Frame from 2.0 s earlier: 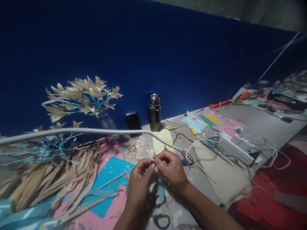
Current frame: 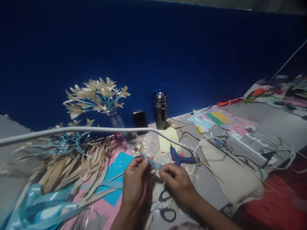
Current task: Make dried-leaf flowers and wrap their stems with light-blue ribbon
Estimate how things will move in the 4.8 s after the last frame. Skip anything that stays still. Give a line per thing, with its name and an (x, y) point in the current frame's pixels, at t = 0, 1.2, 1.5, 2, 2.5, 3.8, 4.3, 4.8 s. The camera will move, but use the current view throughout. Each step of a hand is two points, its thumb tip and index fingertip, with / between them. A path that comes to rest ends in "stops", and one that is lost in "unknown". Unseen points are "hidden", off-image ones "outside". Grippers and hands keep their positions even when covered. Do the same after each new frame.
light-blue ribbon strip: (154, 164) (155, 164) (156, 164) (155, 165) (158, 168) (159, 183) (163, 182) (166, 185)
dried-leaf flower with thin stem: (143, 155) (146, 155) (147, 155) (147, 155) (153, 157) (162, 156) (164, 155) (167, 157)
left hand: (152, 158)/(145, 161) (152, 157)/(148, 161) (153, 158)/(149, 161) (151, 158)/(147, 161) (157, 161)/(153, 163) (166, 158)/(161, 165) (166, 158)/(163, 164) (170, 162)/(166, 165)
right hand: (161, 173)/(160, 179) (161, 171)/(160, 178) (159, 171)/(161, 179) (154, 176)/(159, 178) (157, 176)/(158, 187) (161, 155)/(163, 159) (164, 154)/(165, 158) (165, 155)/(166, 160)

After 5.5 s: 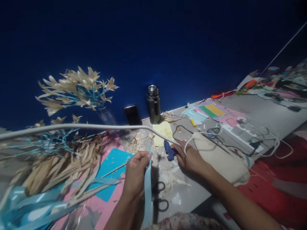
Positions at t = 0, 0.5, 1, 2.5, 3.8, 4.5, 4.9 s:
light-blue ribbon strip: (148, 185) (143, 178) (147, 172) (147, 175) (146, 175) (152, 180) (153, 185)
dried-leaf flower with thin stem: (150, 151) (146, 146) (151, 146) (153, 148) (154, 144) (159, 150) (160, 153)
blue hot glue gun: (169, 151) (172, 149) (170, 154) (171, 154) (172, 149) (186, 148) (186, 148)
left hand: (154, 153)/(149, 158) (149, 149)/(145, 152) (153, 147)/(150, 151) (156, 149)/(152, 154) (155, 149)/(151, 152) (159, 155)/(156, 158) (159, 158)/(158, 161)
right hand: (176, 155)/(171, 150) (178, 152)/(173, 145) (172, 160)/(170, 157) (172, 159)/(174, 162) (173, 155)/(172, 154) (164, 152)/(164, 155) (159, 150)/(162, 149)

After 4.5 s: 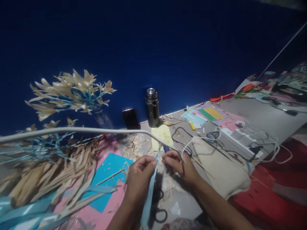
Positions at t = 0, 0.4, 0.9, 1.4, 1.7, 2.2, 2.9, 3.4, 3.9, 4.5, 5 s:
light-blue ribbon strip: (150, 190) (151, 196) (152, 197) (154, 196) (154, 196) (156, 196) (158, 190) (157, 192) (159, 175) (157, 182) (158, 186)
dried-leaf flower with thin stem: (157, 157) (158, 160) (160, 159) (159, 160) (161, 161) (162, 162) (162, 162) (158, 161) (160, 159) (151, 159) (145, 183)
left hand: (158, 162)/(154, 165) (158, 165)/(156, 169) (161, 168)/(156, 172) (159, 168)/(157, 172) (162, 169)/(157, 173) (164, 169)/(159, 173) (163, 170)/(158, 176) (159, 168)/(155, 174) (159, 170)/(156, 176) (151, 165)/(148, 169) (149, 175)/(147, 180)
right hand: (163, 159)/(163, 161) (158, 157)/(161, 156) (161, 158)/(160, 157) (158, 160)/(162, 159) (160, 160)/(161, 157) (160, 159)/(163, 159) (161, 158)/(164, 159) (165, 156)/(165, 159) (158, 160)/(158, 160) (173, 168)/(174, 175) (177, 175)/(177, 181)

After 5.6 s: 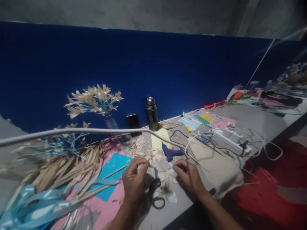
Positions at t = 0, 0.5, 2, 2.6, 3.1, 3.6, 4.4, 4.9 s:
light-blue ribbon strip: (152, 172) (156, 171) (159, 172) (157, 179) (153, 177) (150, 172) stops
dried-leaf flower with thin stem: (150, 161) (158, 158) (157, 155) (155, 159) (151, 159) (147, 156) (149, 159) (149, 158)
blue hot glue gun: (171, 153) (171, 153) (171, 153) (167, 152) (168, 152) (169, 151) (167, 155) (166, 159)
left hand: (148, 162)/(148, 164) (156, 164)/(155, 167) (159, 165)/(155, 163) (156, 164)/(154, 162) (151, 163)/(148, 162) (148, 161)/(145, 158) (151, 160)/(148, 160) (150, 160)/(147, 160)
right hand: (173, 166)/(173, 169) (157, 157)/(158, 157) (155, 154)/(159, 157) (167, 150)/(168, 156) (173, 158)/(172, 152) (175, 153)/(172, 149) unknown

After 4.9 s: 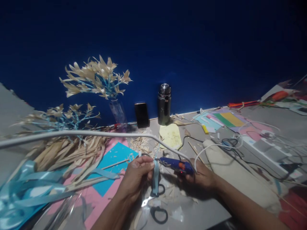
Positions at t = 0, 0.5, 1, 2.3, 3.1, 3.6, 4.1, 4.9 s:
light-blue ribbon strip: (156, 178) (157, 178) (157, 177) (156, 177) (160, 176) (167, 195) (172, 197) (170, 184)
dried-leaf flower with thin stem: (155, 160) (156, 161) (156, 160) (155, 158) (163, 160) (165, 159) (165, 164) (164, 160)
blue hot glue gun: (177, 166) (178, 165) (177, 164) (179, 158) (184, 151) stops
left hand: (157, 163)/(152, 161) (157, 164)/(149, 163) (157, 164)/(149, 166) (155, 163)/(146, 164) (161, 168)/(156, 165) (164, 169)/(161, 175) (165, 171)/(161, 177) (164, 171)/(158, 174)
right hand: (183, 180)/(179, 179) (183, 177)/(182, 179) (183, 175)/(182, 179) (182, 167)/(181, 166) (160, 154)/(164, 155) (168, 158)/(163, 152) (170, 157)/(166, 155) (166, 156)/(165, 155)

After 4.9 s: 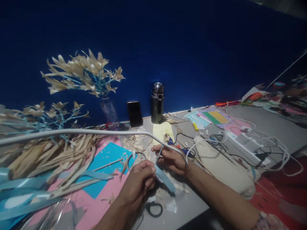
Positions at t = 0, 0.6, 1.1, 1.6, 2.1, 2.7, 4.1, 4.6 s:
light-blue ribbon strip: (165, 179) (162, 171) (151, 157) (156, 153) (150, 154) (141, 178) (136, 171) (155, 169)
dried-leaf flower with thin stem: (158, 157) (152, 154) (142, 146) (143, 152) (146, 151) (148, 153) stops
left hand: (158, 167)/(153, 171) (152, 163)/(147, 167) (144, 155)/(140, 162) (147, 159)/(144, 163) (148, 160)/(144, 163) (151, 163)/(146, 165) (149, 163)/(145, 167) (148, 162)/(144, 166)
right hand: (160, 153)/(159, 152) (157, 151)/(160, 158) (159, 147)/(161, 154) (154, 164)/(154, 167) (141, 150)/(149, 151) (146, 145)/(148, 148) (150, 144)/(151, 145) (149, 144)/(149, 145)

